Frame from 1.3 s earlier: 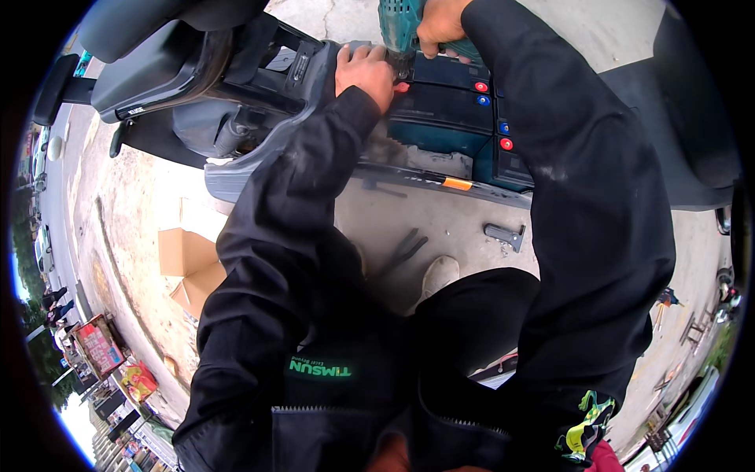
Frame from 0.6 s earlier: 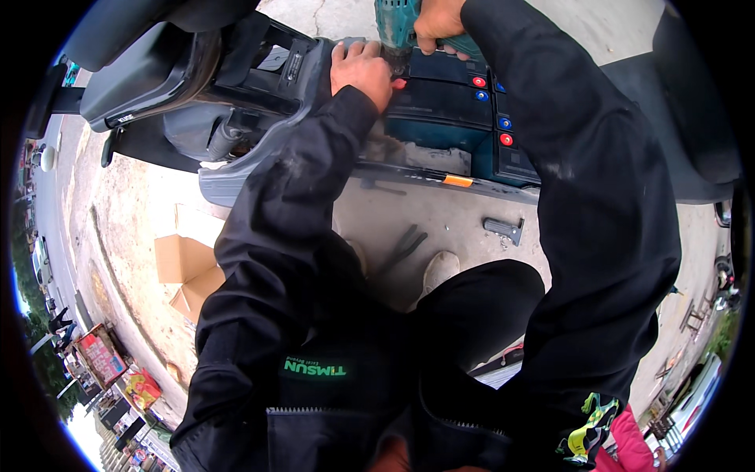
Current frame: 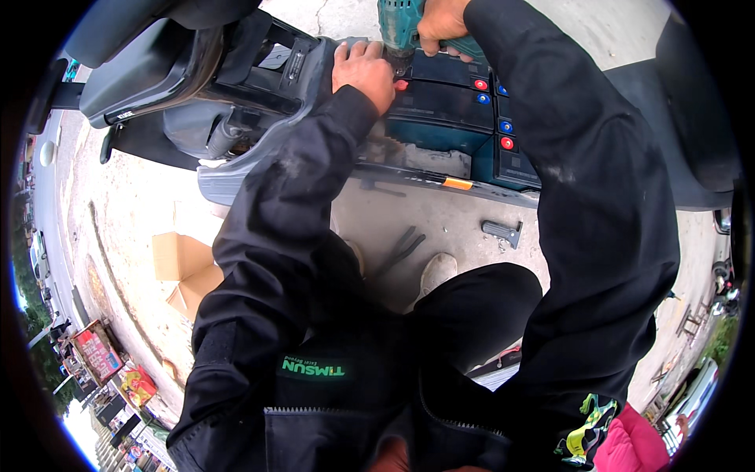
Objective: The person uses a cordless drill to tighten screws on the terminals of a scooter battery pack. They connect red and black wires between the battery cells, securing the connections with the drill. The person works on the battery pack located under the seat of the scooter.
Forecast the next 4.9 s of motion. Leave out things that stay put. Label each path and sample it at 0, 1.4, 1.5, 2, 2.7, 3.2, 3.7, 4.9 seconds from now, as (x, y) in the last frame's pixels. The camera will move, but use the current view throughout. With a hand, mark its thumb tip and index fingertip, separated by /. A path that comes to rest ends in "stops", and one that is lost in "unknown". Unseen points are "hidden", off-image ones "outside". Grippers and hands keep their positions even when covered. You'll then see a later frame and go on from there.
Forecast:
teal cordless drill: (403, 24) (395, 19) (402, 19) (395, 18) (597, 136) (638, 308) (644, 285) (484, 306)
left hand: (391, 77)/(384, 71) (397, 87)/(386, 67) (397, 86)/(387, 65) (400, 89)/(389, 67) (403, 67)/(400, 60) (390, 63)/(386, 58) (393, 68)/(393, 61) (351, 10)/(346, 11)
right hand: (434, 52)/(446, 47) (436, 49)/(445, 36) (439, 50)/(444, 35) (445, 41)/(447, 29) (548, 151)/(554, 127) (576, 273)/(580, 245) (586, 272)/(581, 248) (472, 305)/(483, 295)

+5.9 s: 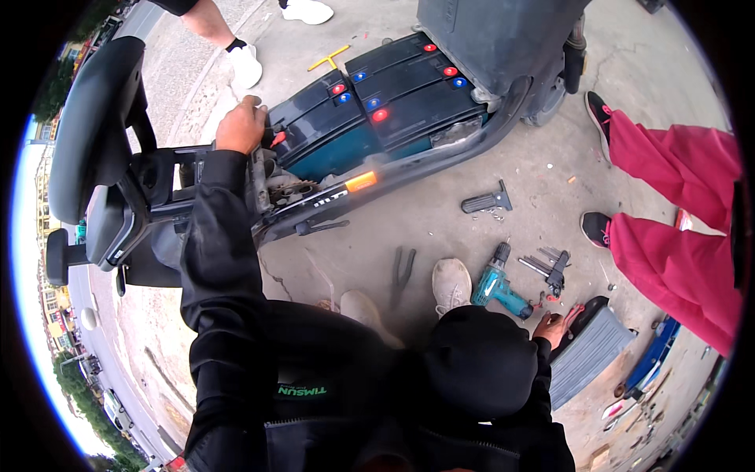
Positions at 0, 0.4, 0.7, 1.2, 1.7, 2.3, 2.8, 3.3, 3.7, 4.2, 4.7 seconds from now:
short red jumper wire: hidden hidden hidden hidden (480, 229) (451, 245) (463, 219) (464, 214) (485, 231) (476, 220) (471, 224)
left hand: (263, 107)/(255, 105) (340, 196)/(329, 185) (404, 274)/(407, 262) (409, 261)/(415, 253) (471, 235)/(466, 236) (434, 249)/(433, 253) (444, 218)/(444, 227) (442, 217)/(451, 224) (467, 232)/(481, 229) (457, 221)/(474, 215) (453, 225)/(470, 215)
right hand: (545, 311)/(553, 315) (539, 298)/(541, 308) (538, 302)/(552, 299) (554, 297)/(557, 297) (487, 228)/(485, 219) (464, 245)/(454, 241) (478, 219)/(469, 212) (483, 214)/(469, 206) (502, 231)/(494, 225) (494, 223)/(488, 215) (490, 226)/(484, 219)

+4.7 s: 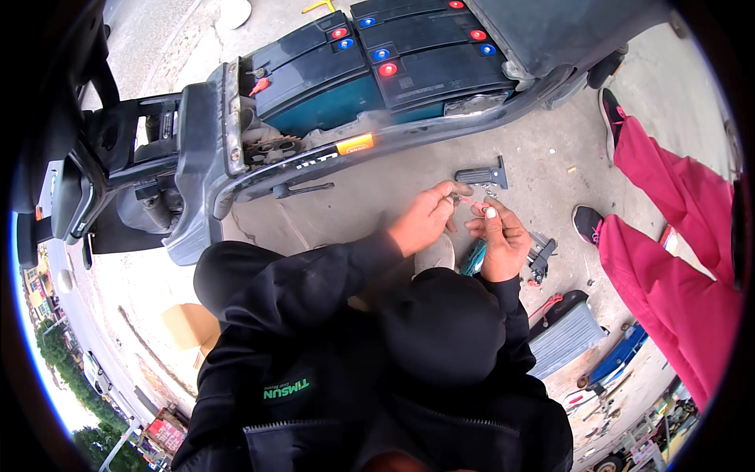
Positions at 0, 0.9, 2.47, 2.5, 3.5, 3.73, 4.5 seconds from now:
short red jumper wire: (471, 203) (468, 204) (449, 207) (448, 203) (430, 145) (425, 114) (407, 89)
small silver terminal screw: hidden hidden hidden hidden (513, 177) (448, 148) (442, 76)
left hand: (451, 201)/(470, 192) (438, 207)/(460, 194) (429, 200)/(438, 195) (427, 200)/(437, 194) (409, 143)/(426, 130) (402, 127)/(421, 98) (384, 115)/(419, 78)
right hand: (491, 210)/(485, 199) (495, 200)/(486, 196) (540, 286)/(546, 287) (543, 286)/(550, 288) (514, 185)/(511, 186) (459, 160)/(462, 142) (450, 99)/(451, 73)

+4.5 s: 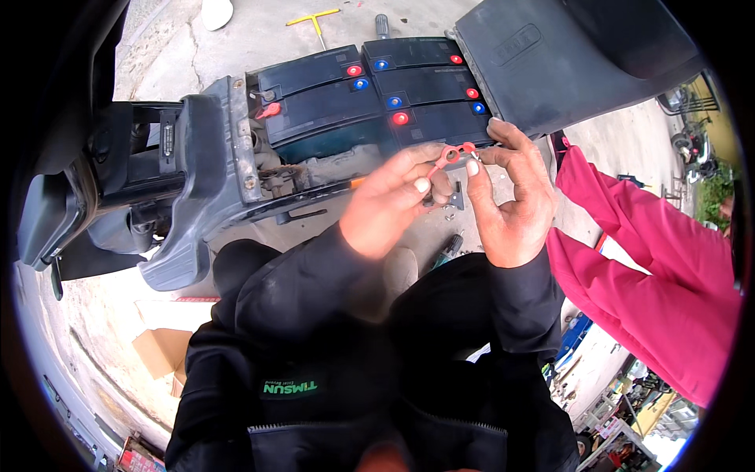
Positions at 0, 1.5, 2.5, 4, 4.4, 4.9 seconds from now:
teal cordless drill: (447, 253) (447, 253) (451, 241) (503, 213) (492, 203) (500, 123)
short red jumper wire: (446, 159) (456, 187) (440, 197) (402, 102) (404, 107) (400, 94)
small silver terminal screw: (474, 156) hidden hidden (403, 107) (403, 112) hidden
left hand: (430, 179)/(450, 148) (450, 198)/(454, 182) (435, 198)/(434, 193) (400, 108)/(408, 99) (398, 113)/(405, 104) (394, 101)/(395, 93)
right hand: (476, 173)/(483, 156) (460, 194)/(461, 185) (450, 288)/(457, 279) (469, 236)/(476, 195) (460, 228)/(466, 200) (475, 156)/(474, 127)

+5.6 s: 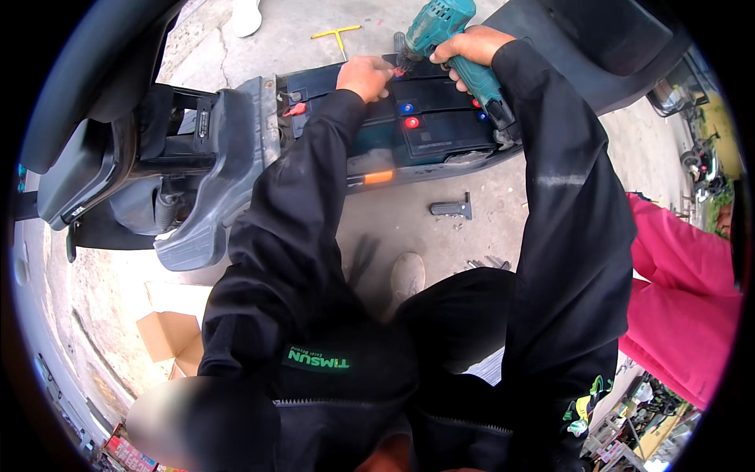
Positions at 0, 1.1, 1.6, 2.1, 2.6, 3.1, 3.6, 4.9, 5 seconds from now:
teal cordless drill: (446, 33) (415, 32) (415, 28) stops
right hand: (431, 57)/(446, 66) (425, 54)/(436, 56) (422, 54)/(432, 56) (424, 56)/(436, 55) stops

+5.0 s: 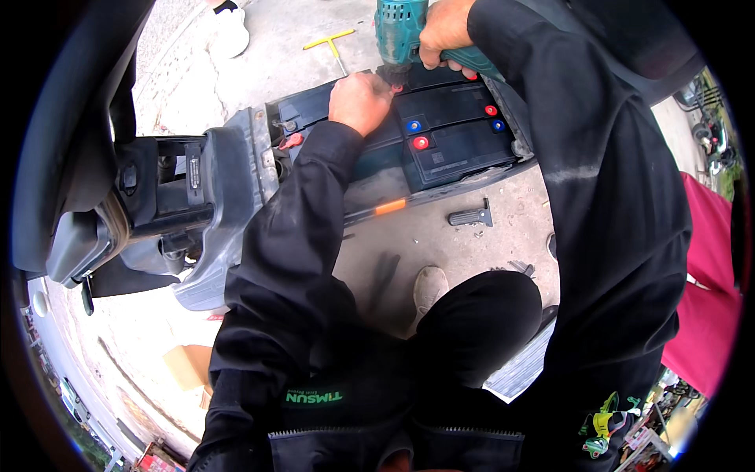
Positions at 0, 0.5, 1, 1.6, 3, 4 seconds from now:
teal cordless drill: (406, 31) (403, 32) (404, 31) (386, 33) (611, 321) (565, 256)
left hand: (390, 92)/(383, 90) (387, 91)/(380, 90) (378, 101)/(379, 92) (368, 106)/(375, 94) (445, 233)/(451, 225) (423, 167)/(435, 145)
right hand: (430, 66)/(445, 65) (438, 67)/(444, 64) (436, 65)/(446, 60) (431, 57)/(437, 51) (619, 327)/(610, 299) (549, 283)/(521, 256)

